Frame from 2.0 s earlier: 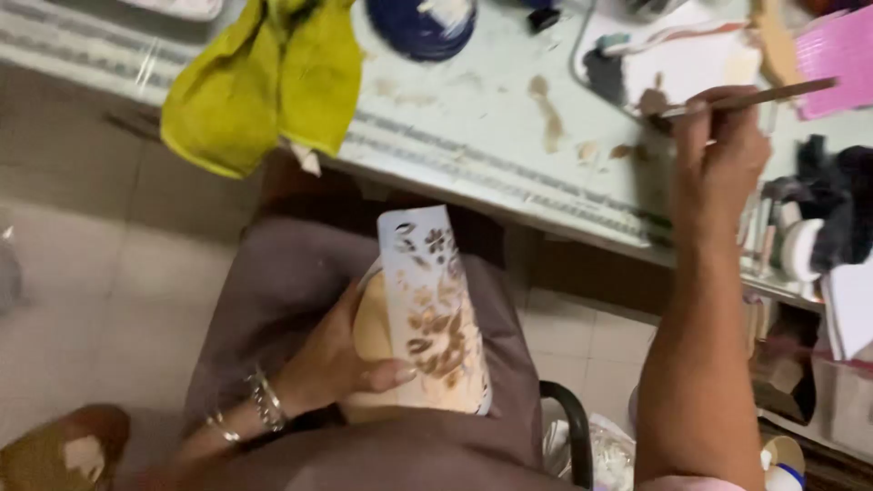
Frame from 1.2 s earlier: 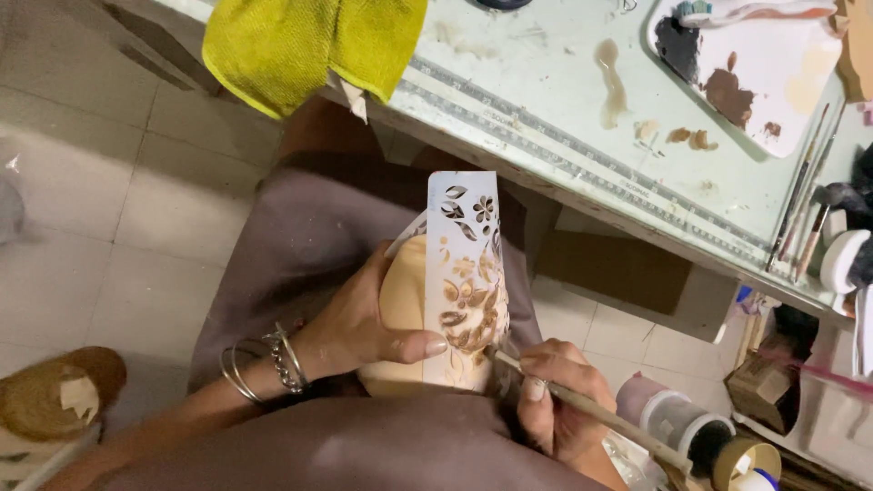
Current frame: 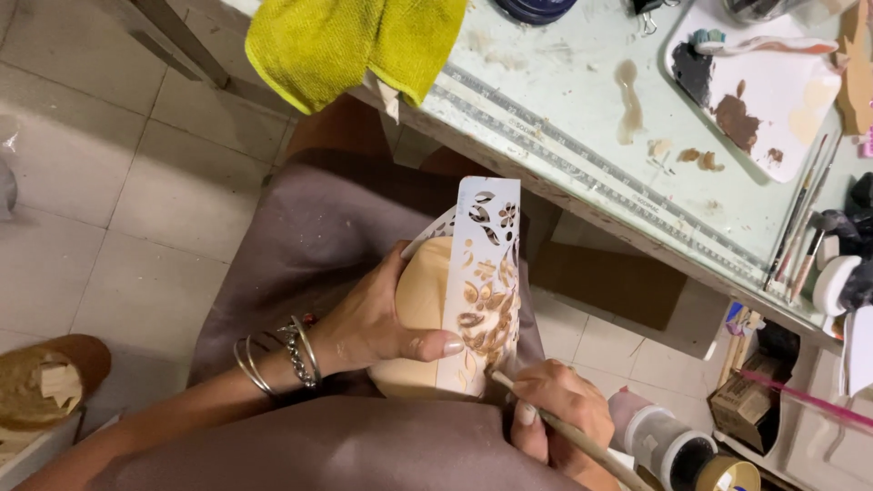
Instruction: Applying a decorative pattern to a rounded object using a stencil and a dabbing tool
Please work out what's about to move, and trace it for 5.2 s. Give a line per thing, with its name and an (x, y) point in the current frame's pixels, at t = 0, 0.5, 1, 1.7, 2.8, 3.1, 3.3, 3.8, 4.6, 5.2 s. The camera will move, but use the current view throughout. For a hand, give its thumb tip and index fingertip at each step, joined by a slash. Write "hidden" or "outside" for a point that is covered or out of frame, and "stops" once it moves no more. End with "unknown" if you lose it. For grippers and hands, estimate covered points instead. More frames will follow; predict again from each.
wooden-handled stencil brush: (573, 435) (562, 439) (564, 437) (589, 430) (584, 436) (592, 415) (593, 409) (584, 430) (589, 419) (591, 411)
right hand: (529, 405)/(520, 392) (521, 403)/(516, 393) (524, 390)/(519, 381) (537, 400)/(540, 384) (531, 406)/(530, 391) (542, 392)/(539, 380) (548, 388)/(544, 376) (531, 400)/(525, 381) (535, 393)/(535, 376) (543, 388)/(542, 377)

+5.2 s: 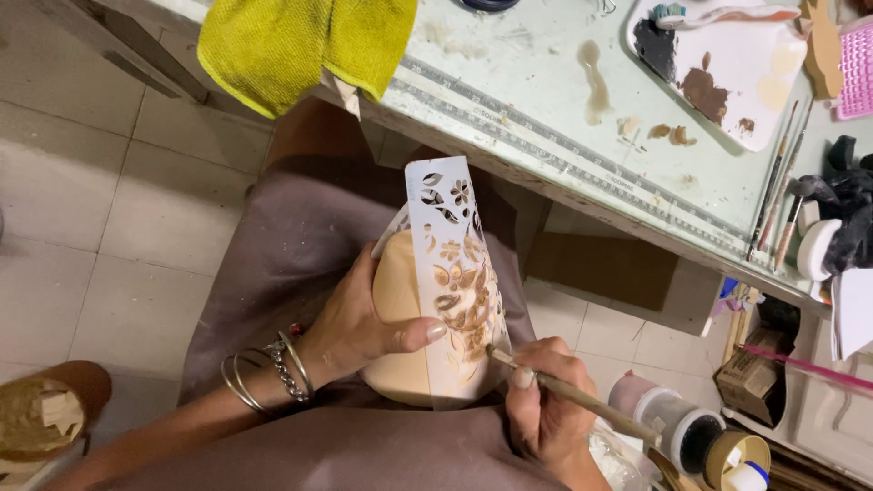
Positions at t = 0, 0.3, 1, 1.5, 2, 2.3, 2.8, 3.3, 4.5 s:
wooden-handled stencil brush: (573, 394) (572, 396) (573, 394) (576, 392) (573, 381) (561, 395) (579, 373) (572, 379) (594, 339)
right hand: (524, 375)/(523, 364) (523, 374)/(521, 364) (522, 375)/(517, 363) (529, 373)/(525, 362) (523, 358)/(522, 341) (503, 369)/(503, 350) (531, 354)/(528, 339) (520, 360)/(513, 350) (556, 335)/(544, 335)

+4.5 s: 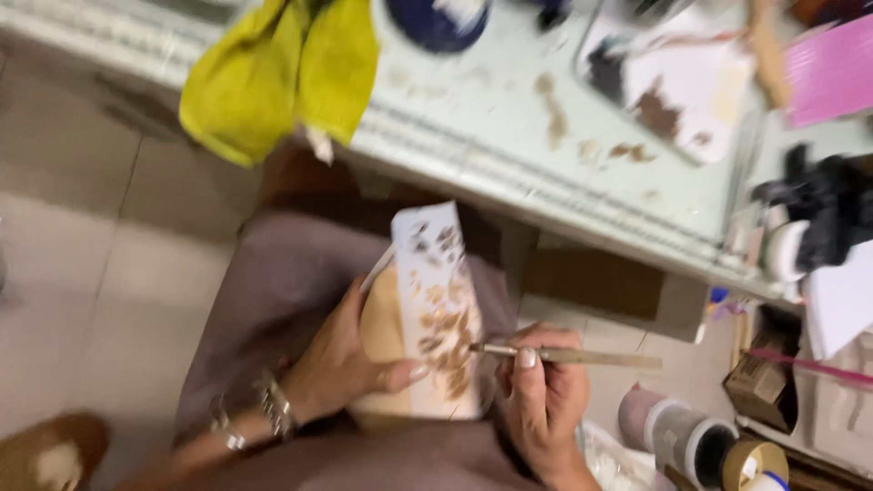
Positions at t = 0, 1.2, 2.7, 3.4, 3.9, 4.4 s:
wooden-handled stencil brush: (566, 355) (723, 106) (556, 388) (554, 372) (553, 392) (534, 402)
rounded beige pot: (406, 346) (417, 330) (404, 341) stops
left hand: (416, 373)/(389, 274) (416, 353)/(405, 268) (413, 363)/(392, 266) stops
right hand: (529, 353)/(519, 354) (689, 114)/(685, 115) (506, 370)/(503, 364) (503, 359)/(501, 346) (501, 373)/(502, 355) (480, 384)/(479, 360)

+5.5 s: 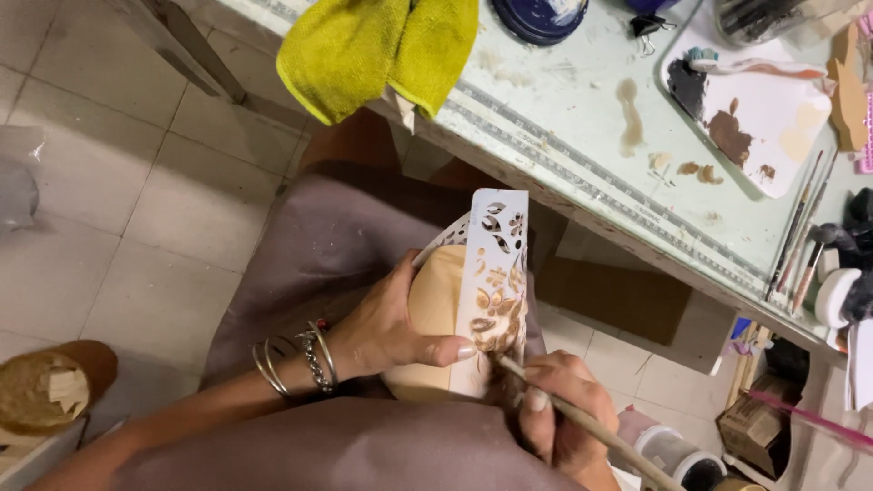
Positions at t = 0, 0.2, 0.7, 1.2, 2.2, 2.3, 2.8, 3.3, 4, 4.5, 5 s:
wooden-handled stencil brush: (587, 424) (564, 426) (584, 404) (561, 415) (564, 420) (552, 418) (561, 410) (572, 415) (559, 421) (572, 421) (586, 413)
right hand: (537, 393)/(535, 377) (518, 389)/(514, 372) (529, 382)/(532, 362) (511, 386)/(505, 373) (509, 386)/(506, 367) (508, 382)/(503, 372) (511, 380)/(508, 360) (518, 384)/(517, 361) (512, 383)/(508, 369) (522, 395)/(524, 374) (539, 395)/(524, 388)

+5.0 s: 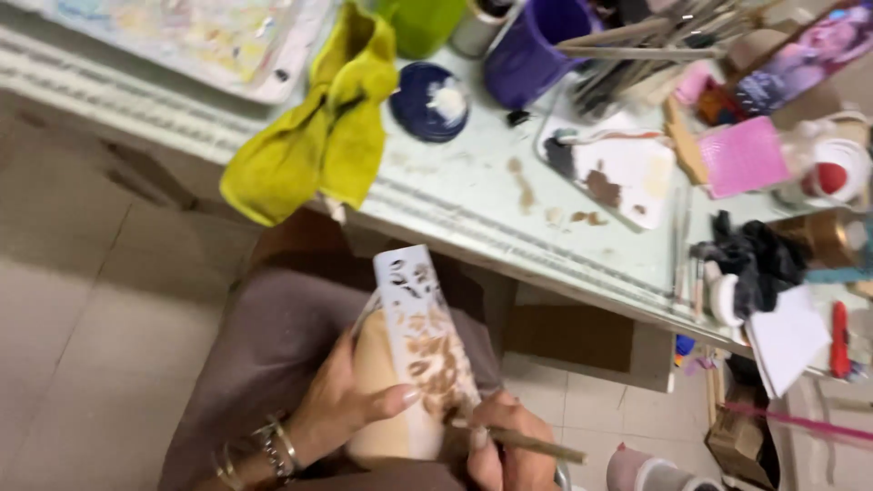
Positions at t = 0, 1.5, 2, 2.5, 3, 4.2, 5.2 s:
wooden-handled stencil brush: (518, 439) (543, 413) (505, 431) (507, 443) (508, 444) (519, 440) (500, 435)
white floral stencil sheet: (426, 348) (419, 331) (422, 331) (423, 332) stops
left hand: (411, 397)/(378, 320) (406, 378)/(386, 314) (402, 387)/(378, 311) (400, 388)/(375, 314) (401, 390)/(375, 315) (403, 392)/(377, 314) (407, 397)/(377, 321)
right hand: (475, 431)/(465, 429) (494, 406)/(488, 402) (461, 414)/(456, 407) (459, 421)/(461, 415) (463, 426)/(463, 418) (469, 425)/(467, 409) (455, 407)/(453, 395)

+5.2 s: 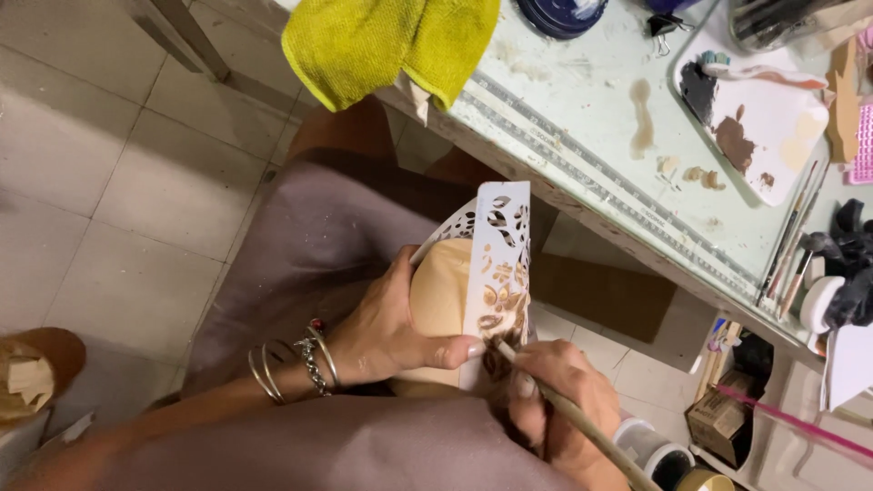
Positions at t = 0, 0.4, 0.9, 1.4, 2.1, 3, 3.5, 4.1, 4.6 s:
wooden-handled stencil brush: (576, 417) (576, 413) (590, 406) (576, 408) (599, 409) (611, 432) (574, 445) (605, 400) (601, 415)
white floral stencil sheet: (498, 284) (499, 284) (499, 289) (503, 286) (493, 287) (481, 303) (481, 301) (499, 321) (488, 307)
rounded beige pot: (456, 322) (455, 323) (456, 325) (458, 324) (450, 323) (463, 351) (462, 344) (471, 356) (461, 350)
left hand: (471, 351)/(435, 252) (470, 351)/(433, 260) (471, 353)/(434, 262) (473, 358)/(435, 261) (459, 356)/(434, 253) (463, 368)/(464, 251) (459, 348)/(452, 245) (469, 392)/(448, 256) (461, 361)/(474, 257)
right hand: (526, 375)/(523, 359) (523, 378)/(522, 358) (536, 380)/(534, 355) (524, 374)/(520, 363) (546, 384)/(553, 358) (547, 432)/(568, 399) (500, 442)/(518, 419) (532, 399)/(565, 348) (511, 462)/(564, 368)

